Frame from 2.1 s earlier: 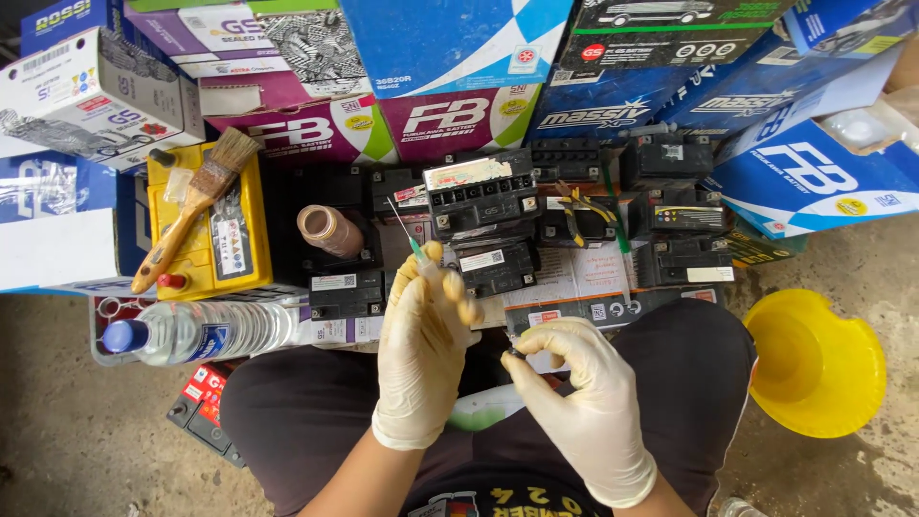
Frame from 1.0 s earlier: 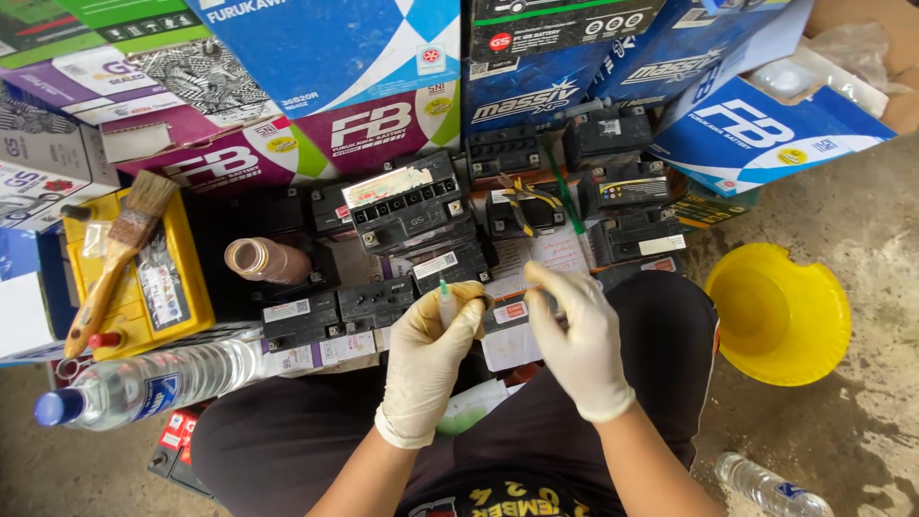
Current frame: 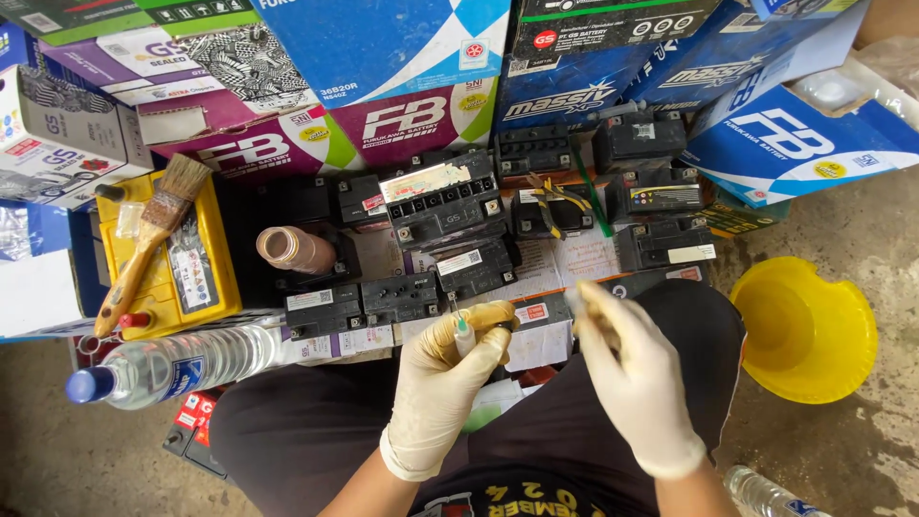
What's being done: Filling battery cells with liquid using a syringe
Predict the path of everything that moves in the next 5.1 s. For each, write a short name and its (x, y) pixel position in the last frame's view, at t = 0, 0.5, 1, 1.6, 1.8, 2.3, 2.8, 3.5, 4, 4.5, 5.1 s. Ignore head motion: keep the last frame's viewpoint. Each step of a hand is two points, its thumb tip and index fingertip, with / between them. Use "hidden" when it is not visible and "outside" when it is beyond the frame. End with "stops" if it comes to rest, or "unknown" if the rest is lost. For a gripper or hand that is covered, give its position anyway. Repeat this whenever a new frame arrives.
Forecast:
clear syringe barrel with green-hub needle: (465, 340) (455, 392) (457, 380) (457, 386) (455, 388) (442, 404) (437, 426) (465, 396) (477, 397) (472, 334) (458, 331)
small black rubber plunger seal: (504, 326) (518, 364) (508, 369) (507, 381) (507, 387) (509, 406) (507, 410) (527, 362) (525, 329) (523, 301) (513, 300)
translucent syringe plunger: (579, 304) (564, 379) (561, 384) (551, 401) (555, 406) (541, 413) (533, 412) (547, 372) (545, 350) (536, 314) (522, 311)
left hand: (503, 331)/(513, 310) (506, 380)/(512, 346) (495, 378)/(520, 347) (495, 390)/(523, 361) (494, 394)/(525, 368) (503, 422)/(514, 377) (505, 431)/(507, 391) (534, 383)/(528, 339) (530, 359)/(530, 339) (515, 314)/(515, 289) (502, 310)/(507, 287)
right hand: (577, 322)/(580, 286) (565, 396)/(560, 364) (564, 403)/(561, 369) (562, 421)/(560, 386) (567, 427)/(564, 393) (560, 428)/(558, 406) (563, 430)/(549, 403) (569, 391)/(573, 370) (569, 380)/(562, 354) (548, 335)/(546, 306) (538, 333)/(531, 308)

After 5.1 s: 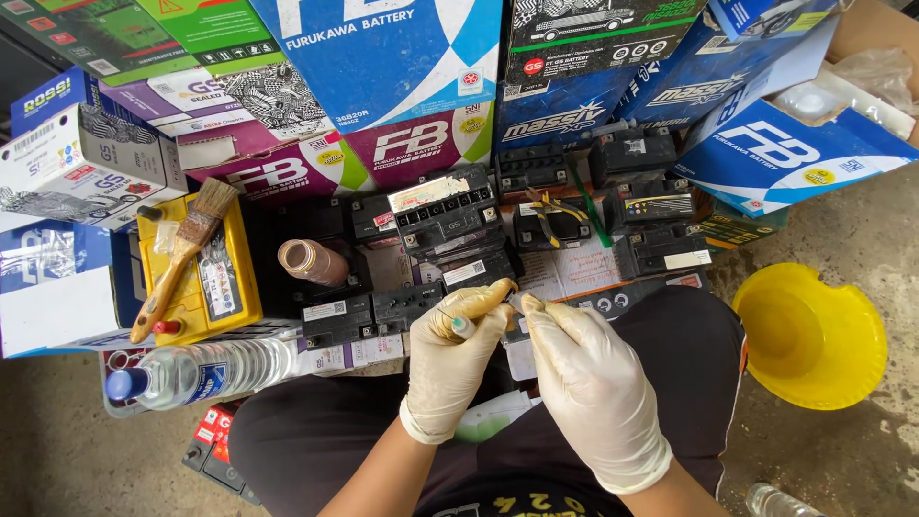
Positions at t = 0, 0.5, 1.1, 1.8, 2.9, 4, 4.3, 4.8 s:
clear syringe barrel with green-hub needle: (462, 327) (465, 331) (446, 352) (443, 383) (424, 364) (442, 347) (444, 331) (446, 332)
small black rubber plunger seal: (511, 296) (509, 296) (509, 321) (520, 368) (515, 369) (521, 340) (513, 320) (514, 322)
translucent syringe plunger: (518, 303) (522, 316) (526, 332) (543, 379) (539, 387) (544, 354) (537, 337) (536, 337)
left hand: (502, 306)/(506, 287) (503, 307)/(506, 288) (497, 336)/(505, 312) (495, 378)/(523, 350) (492, 387)/(512, 344) (502, 354)/(537, 320) (507, 335)/(525, 282) (505, 330)/(534, 304)
right hand: (533, 323)/(527, 300) (532, 320)/(519, 298) (540, 351)/(528, 324) (551, 381)/(522, 359) (558, 401)/(513, 379) (558, 380)/(550, 344) (545, 354)/(553, 321) (546, 361)/(547, 331)

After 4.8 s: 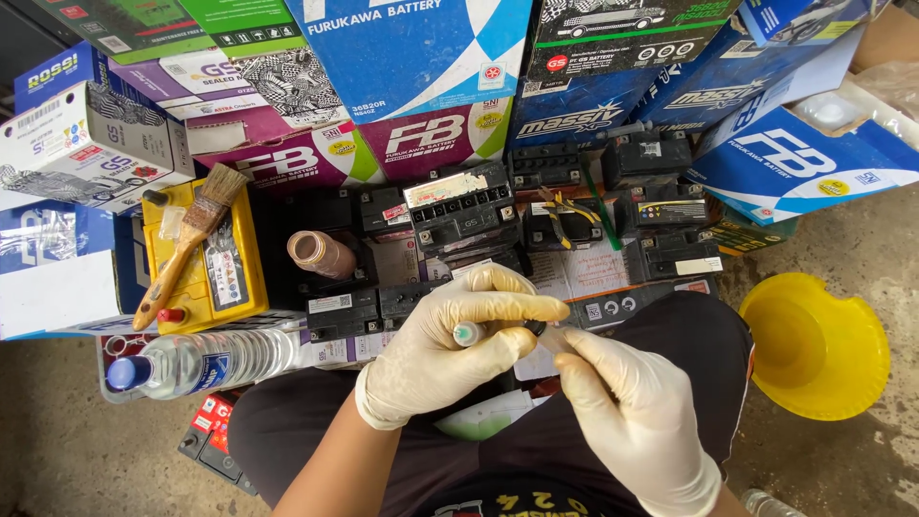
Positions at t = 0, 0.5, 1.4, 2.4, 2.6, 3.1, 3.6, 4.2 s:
clear syringe barrel with green-hub needle: (468, 335) (469, 334) (460, 317) (466, 329) (468, 332) (440, 294) (466, 304) (474, 311)
small black rubber plunger seal: (536, 326) (537, 326) (538, 313) (539, 322) (544, 317) (537, 329) (522, 342) (518, 351)
translucent syringe plunger: (556, 342) (555, 341) (559, 332) (557, 338) (560, 334) (556, 344) (539, 357) (533, 359)
left hand: (531, 335)/(559, 309) (533, 335)/(561, 300) (535, 332)/(543, 264) (535, 338)/(553, 306) (540, 333)/(552, 297) (425, 234)/(495, 238) (410, 236)/(484, 268) (453, 253)/(475, 316)
right hand: (565, 367)/(567, 336) (565, 365)/(561, 331) (563, 356)/(562, 322) (567, 363)/(566, 330) (566, 359)/(562, 323) (564, 366)/(562, 334) (547, 374)/(540, 348) (545, 375)/(532, 353)

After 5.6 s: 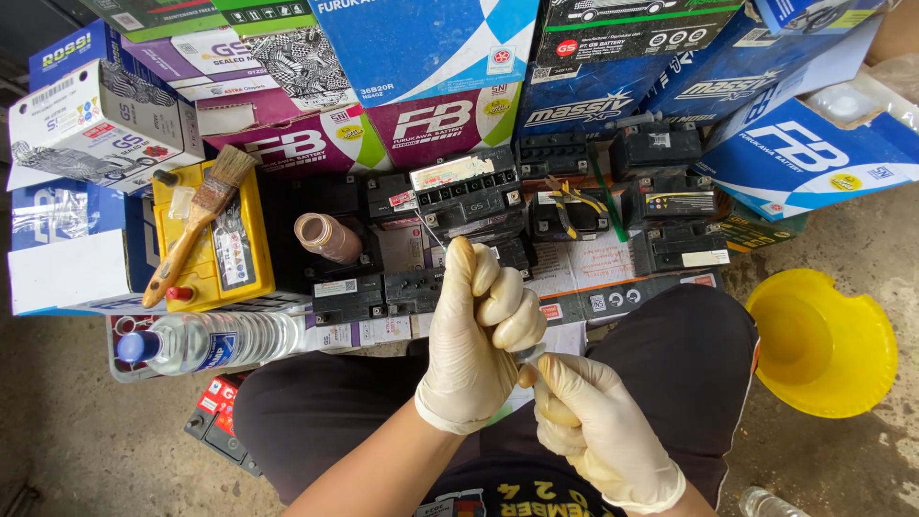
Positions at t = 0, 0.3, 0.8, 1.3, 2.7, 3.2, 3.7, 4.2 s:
clear syringe barrel with green-hub needle: (485, 304) (478, 302) (485, 308) (496, 311) (479, 326) (502, 336) (541, 366) (591, 331)
translucent syringe plunger: (533, 363) (536, 353) (534, 364) (542, 362) (559, 406) (560, 417) (572, 430) hidden
left hand: (457, 242)/(476, 301) (432, 244)/(461, 297) (456, 251)/(475, 307) (459, 264)/(510, 282) (456, 267)/(468, 333) (476, 272)/(488, 337) (525, 312)/(532, 371) (588, 287)/(600, 323)
right hand: (547, 357)/(525, 388) (532, 367)/(537, 345) (551, 357)/(532, 390) (558, 368)/(535, 397) (674, 404)/(557, 358) (660, 394)/(567, 371) (671, 392)/(592, 368) (638, 325)/(617, 290)

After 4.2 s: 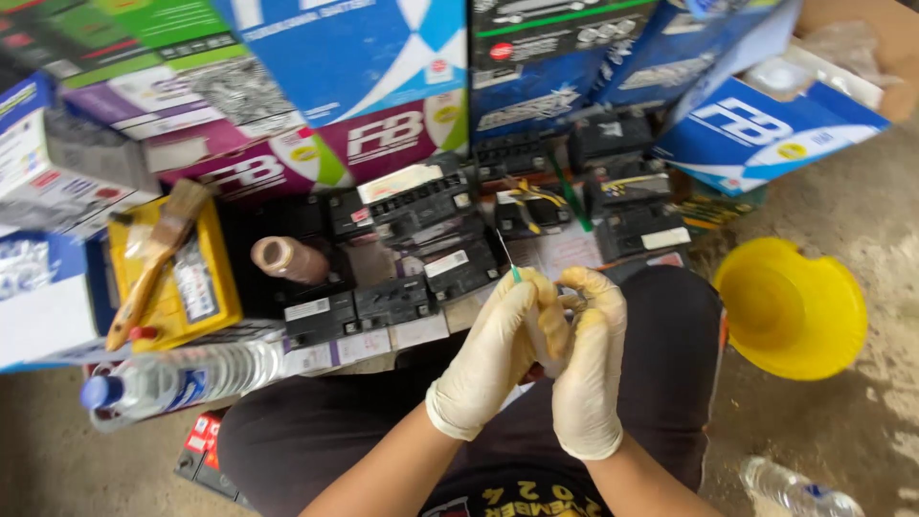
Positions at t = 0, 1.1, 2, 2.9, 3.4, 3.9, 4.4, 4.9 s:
clear syringe barrel with green-hub needle: (534, 323) (538, 269) (586, 270) (583, 260) stops
clear plastic water bottle with blue label: (790, 488) (790, 488) outside (850, 412) (859, 424) (837, 413) (837, 412) (843, 407)
blue bottle cap: hidden hidden outside outside outside outside (913, 360) (903, 352)
left hand: (532, 281)/(548, 314) (574, 288)/(581, 252) (643, 292)/(672, 262) (825, 444)/(836, 383) (852, 469)/(860, 419) (875, 442)/(862, 428) (900, 432)/(848, 412) outside/(839, 405)
right hand: (589, 312)/(570, 280) outside (849, 512)/(860, 515) outside outside outside/(915, 348) (894, 358)/(907, 337) (885, 349)/(894, 328)

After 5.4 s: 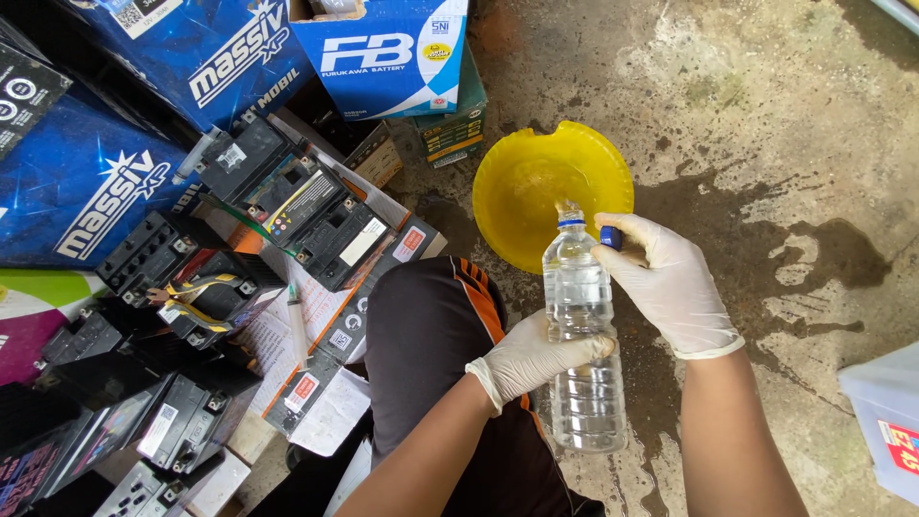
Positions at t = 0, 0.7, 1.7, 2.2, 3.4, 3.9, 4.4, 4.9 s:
clear plastic water bottle with blue label: (583, 339) (584, 340) (584, 339) (597, 325) (614, 357) (611, 341) (621, 326) (589, 337)
blue bottle cap: (610, 237) (613, 239) (611, 238) (640, 255) (695, 370) (684, 352) (657, 333) (628, 343)
left hand: (645, 349)/(596, 315) (648, 350)/(599, 320) (645, 356)/(606, 327) (617, 379)/(591, 313) (608, 389)/(599, 318) (597, 380)/(581, 290) (315, 370)/(313, 330) (305, 374)/(297, 316)
right hand: (594, 246)/(596, 215) (596, 249)/(597, 214) (593, 252)/(597, 215) (625, 283)/(622, 235) (673, 389)/(688, 312) (655, 355)/(668, 334) (639, 329)/(651, 322) (608, 332)/(621, 343)

